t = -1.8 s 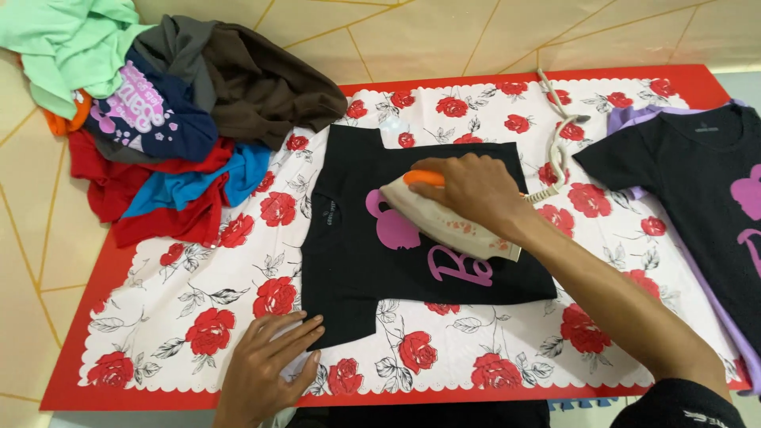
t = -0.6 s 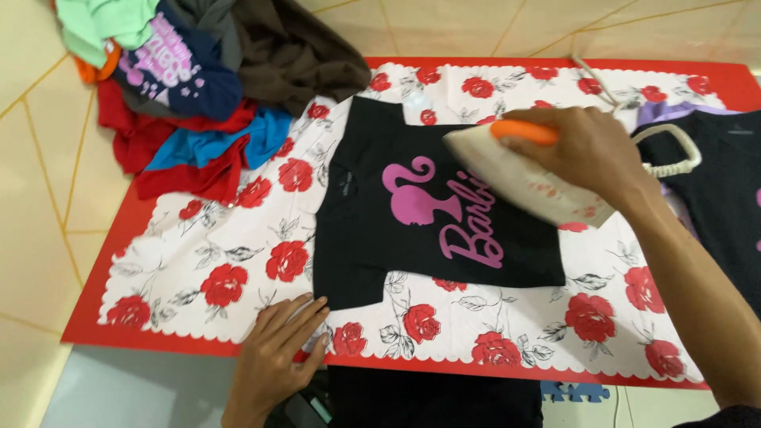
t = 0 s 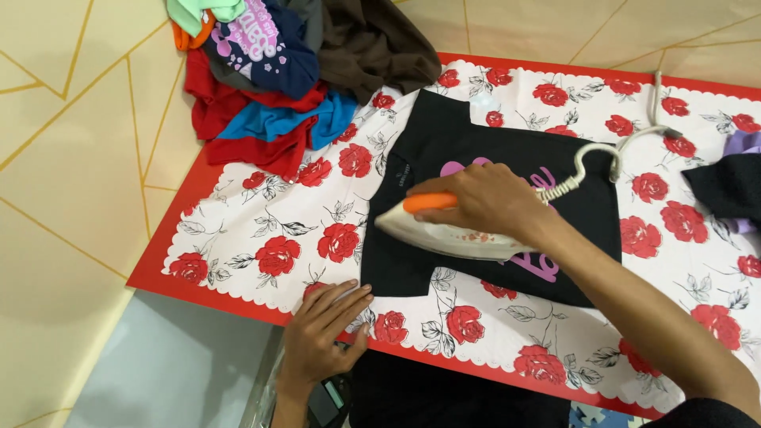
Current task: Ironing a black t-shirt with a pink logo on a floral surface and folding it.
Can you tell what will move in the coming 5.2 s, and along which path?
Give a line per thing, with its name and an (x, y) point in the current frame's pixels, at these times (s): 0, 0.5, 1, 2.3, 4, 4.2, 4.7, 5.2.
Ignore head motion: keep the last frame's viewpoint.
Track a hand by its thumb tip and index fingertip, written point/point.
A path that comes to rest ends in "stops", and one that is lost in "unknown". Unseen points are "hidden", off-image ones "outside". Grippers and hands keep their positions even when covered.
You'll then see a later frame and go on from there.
white iron with orange handle: (454, 228) (445, 240) (437, 260) (460, 265) (594, 171) (580, 162) (628, 139) (685, 126)
left hand: (367, 322)/(373, 297) (360, 323)/(366, 299) (354, 327)/(361, 304) (352, 322)/(357, 293) (326, 335)/(338, 314) (334, 344)/(340, 313) (367, 302)/(359, 290) (569, 249)/(581, 203)
right hand: (417, 216)/(414, 193) (405, 226)/(398, 205) (401, 256)/(392, 229) (428, 262)/(418, 236) (570, 137)/(567, 122) (548, 127)/(550, 115) (606, 103)/(612, 92) (668, 84)/(667, 72)

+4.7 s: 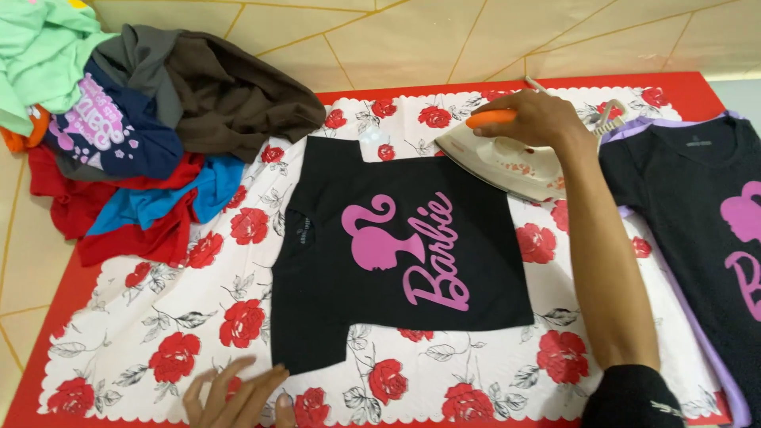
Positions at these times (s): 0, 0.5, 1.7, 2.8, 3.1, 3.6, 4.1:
white iron with orange handle: (505, 157) (545, 142) (441, 196) (437, 206) (431, 199) stops
black Barbie t-shirt: (396, 247) (394, 246) (423, 312) stops
left hand: (286, 386)/(279, 372) (473, 281)/(476, 230) (361, 247)/(365, 235) (345, 242)/(344, 234) (342, 243)/(339, 236) (335, 241)/(333, 237) (335, 242)/(334, 236)
right hand: (476, 129)/(483, 114) (519, 108)/(518, 94) (408, 186)/(402, 169) (393, 193)/(389, 175) (395, 185)/(391, 166) (400, 193)/(393, 173) (397, 209)/(393, 186)

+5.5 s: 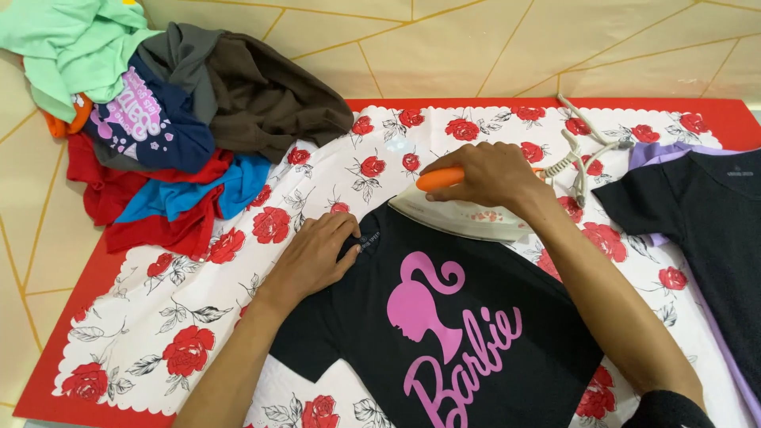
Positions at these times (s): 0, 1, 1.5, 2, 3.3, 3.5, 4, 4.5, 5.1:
white iron with orange handle: (463, 206) (487, 183) (496, 179) (468, 181) (460, 213) (452, 201) (453, 203) (500, 171) (574, 65)
right hand: (427, 198)/(425, 175) (453, 167)/(457, 146) (461, 159)/(464, 140) (434, 164)/(434, 143) (430, 208)/(421, 193) (421, 190)/(413, 173) (422, 194)/(416, 176) (469, 155)/(467, 134) (623, 34)/(617, 13)

